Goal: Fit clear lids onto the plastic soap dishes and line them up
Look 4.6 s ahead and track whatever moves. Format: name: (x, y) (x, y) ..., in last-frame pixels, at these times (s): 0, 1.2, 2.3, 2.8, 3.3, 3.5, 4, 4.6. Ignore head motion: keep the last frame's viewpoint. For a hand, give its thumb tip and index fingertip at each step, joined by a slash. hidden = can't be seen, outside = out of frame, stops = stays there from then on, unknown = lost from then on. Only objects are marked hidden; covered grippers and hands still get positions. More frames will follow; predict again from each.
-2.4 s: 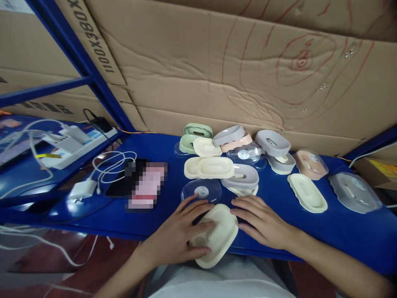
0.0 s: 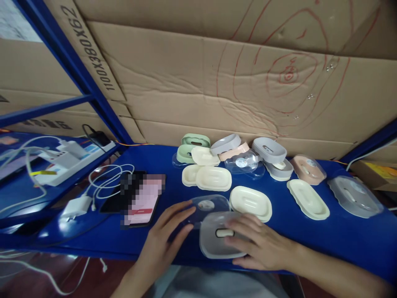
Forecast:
grey slotted soap dish: (221, 235) (223, 227) hidden (328, 170) stops
clear plastic lid: (206, 209) (224, 223) hidden (329, 166) stops
cream soap tray: (213, 178) (213, 178) (213, 178) (216, 179) (220, 186) (220, 186) (237, 224) (231, 220)
grey slotted soap dish: (225, 144) (225, 144) (225, 144) (225, 144) (225, 144) (225, 144) (240, 163) (232, 195)
cream soap tray: (251, 204) (251, 204) (251, 204) (250, 203) (244, 211) (241, 197) stops
left hand: (191, 226)/(197, 211) (207, 243)/(214, 229) (210, 252)/(218, 234) (209, 192)/(209, 188) (214, 197)/(213, 196) (215, 198)/(214, 196) (227, 244)/(222, 238) (222, 230)/(222, 227)
right hand: (234, 262)/(226, 241) (236, 246)/(224, 218) unknown

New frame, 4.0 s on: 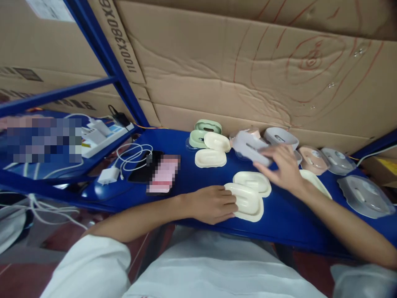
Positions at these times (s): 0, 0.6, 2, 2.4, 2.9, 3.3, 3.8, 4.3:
grey slotted soap dish: (251, 148) (241, 177) (230, 189) (232, 190) (233, 187) (232, 187) (231, 184) (215, 165)
clear plastic lid: (253, 150) (253, 150) (247, 150) (249, 150) (251, 169) (233, 181) (232, 179) (215, 160)
cream soap tray: (252, 183) (252, 183) (252, 183) (252, 183) (252, 183) (252, 183) (252, 183) (257, 174)
left hand: (234, 216)/(231, 212) (230, 205)/(231, 204) (225, 183)/(223, 179) (226, 206)/(227, 194) (227, 197)/(234, 183) (226, 195)/(229, 182) (225, 192)/(228, 182) (212, 173)/(213, 154)
right hand: (254, 165)/(256, 158) (247, 192)/(248, 186) (249, 146)/(248, 136) (255, 160)/(246, 150) (258, 178)/(254, 164) (241, 202)/(235, 184) (240, 199)/(231, 184) (249, 186)/(246, 166)

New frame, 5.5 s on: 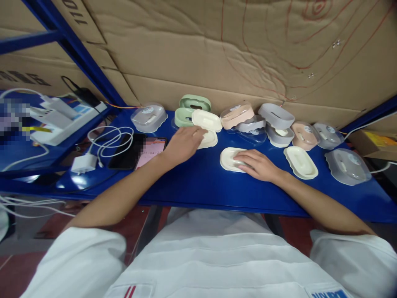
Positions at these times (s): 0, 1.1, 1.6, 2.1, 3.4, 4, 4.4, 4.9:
cream soap tray: (236, 160) (226, 168) (230, 173) hidden hidden hidden hidden hidden
green slotted soap dish: (185, 117) (223, 147) (229, 161) (222, 175) (225, 162) (221, 165) (224, 171) (228, 175)
left hand: (200, 139)/(206, 133) (211, 151)/(213, 147) (219, 172)/(220, 166) (212, 188)/(215, 182) (216, 176)/(220, 169) (213, 176)/(209, 168) (216, 185)/(212, 177) (217, 190)/(216, 181)
right hand: (239, 167)/(233, 160) (238, 170)/(233, 152) (237, 179)/(231, 166) (230, 192)/(223, 180) (242, 171)/(234, 157) (252, 148)/(253, 136) (251, 150)/(255, 141) (253, 152)/(253, 139)

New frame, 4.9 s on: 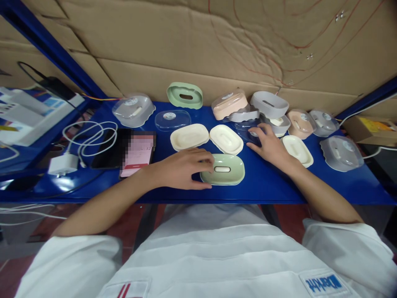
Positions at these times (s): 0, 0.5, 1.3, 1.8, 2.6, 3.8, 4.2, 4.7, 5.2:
green slotted soap dish: (222, 170) (222, 169) (220, 169) (221, 166) (218, 165) (130, 98) (128, 96) (128, 95) (124, 99)
clear plastic lid: (249, 131) (250, 134) (221, 163) (221, 160) (218, 161) (127, 91) (124, 89) (124, 89) (121, 90)
left hand: (212, 186)/(211, 176) (212, 182)/(215, 168) (211, 179)/(215, 172) (213, 176)/(214, 168) (212, 179)/(212, 170) (141, 114)/(120, 88) (136, 101)/(117, 87) (141, 101)/(115, 80) (195, 155)/(199, 149)
right hand: (248, 144)/(248, 130) (254, 139)/(252, 131) (229, 186)/(217, 161) (229, 181)/(221, 155) (229, 180)/(218, 159) (230, 167)/(222, 149) (230, 167)/(221, 150) (230, 166)/(222, 151) (232, 153)/(231, 143)

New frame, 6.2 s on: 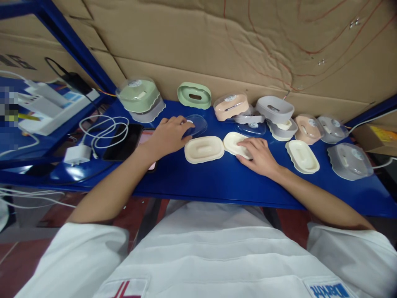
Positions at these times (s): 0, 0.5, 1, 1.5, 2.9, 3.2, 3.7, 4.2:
cream soap tray: (204, 149) (205, 149) (206, 149) (208, 149) (211, 158) (210, 156) (209, 161) (219, 165)
pink slotted soap dish: (231, 106) (231, 106) (231, 106) (231, 106) (215, 116) (210, 112) (268, 167) (249, 142)
clear plastic lid: (231, 99) (231, 99) (240, 117) (241, 140) stops
clear plastic lid: (192, 126) (190, 125) (182, 128) stops
left hand: (191, 135)/(194, 127) (202, 143)/(204, 139) (208, 162)/(212, 153) (207, 161)/(213, 153) (207, 171)/(216, 158) (206, 169)/(214, 157) (203, 174)/(212, 164) (206, 177)/(218, 169)
right hand: (237, 156)/(236, 146) (244, 129)/(239, 115) (239, 121)/(241, 115) (246, 151)/(248, 144) (219, 123)/(219, 117) (211, 120)/(217, 120) (276, 157)/(276, 161) (259, 145)/(260, 149)

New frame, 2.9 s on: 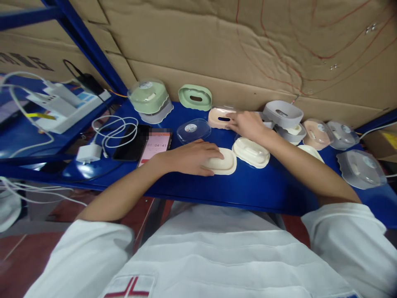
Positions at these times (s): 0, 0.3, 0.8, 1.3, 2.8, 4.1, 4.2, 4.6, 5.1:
cream soap tray: (218, 161) (216, 159) (215, 164) (225, 168) (231, 171) hidden hidden hidden hidden
cream soap tray: (251, 152) (251, 152) (251, 152) (251, 152) (251, 152) (251, 152) (251, 152) (251, 152) (242, 139)
pink slotted soap dish: (223, 118) (218, 115) (276, 172) (257, 146) (232, 159) (229, 162) (229, 162) (230, 161) (186, 115)
clear plastic lid: (251, 148) (251, 148) (251, 148) (251, 148) (248, 138) (231, 156) (231, 156) (230, 154) (184, 108)
left hand: (214, 173)/(222, 160) (213, 171)/(221, 160) (210, 176)/(219, 167) (213, 180)/(225, 172) (218, 168)/(218, 167) (217, 165)/(221, 158) (217, 165)/(221, 158) (219, 169)/(226, 149) (191, 121)/(180, 107)
right hand: (226, 126)/(226, 119) (218, 122)/(224, 122) (285, 162)/(284, 166) (267, 149)/(268, 153) (250, 152)/(252, 141) (241, 176)/(235, 159) (241, 175)/(234, 159) (259, 145)/(248, 129) (209, 150)/(201, 135)

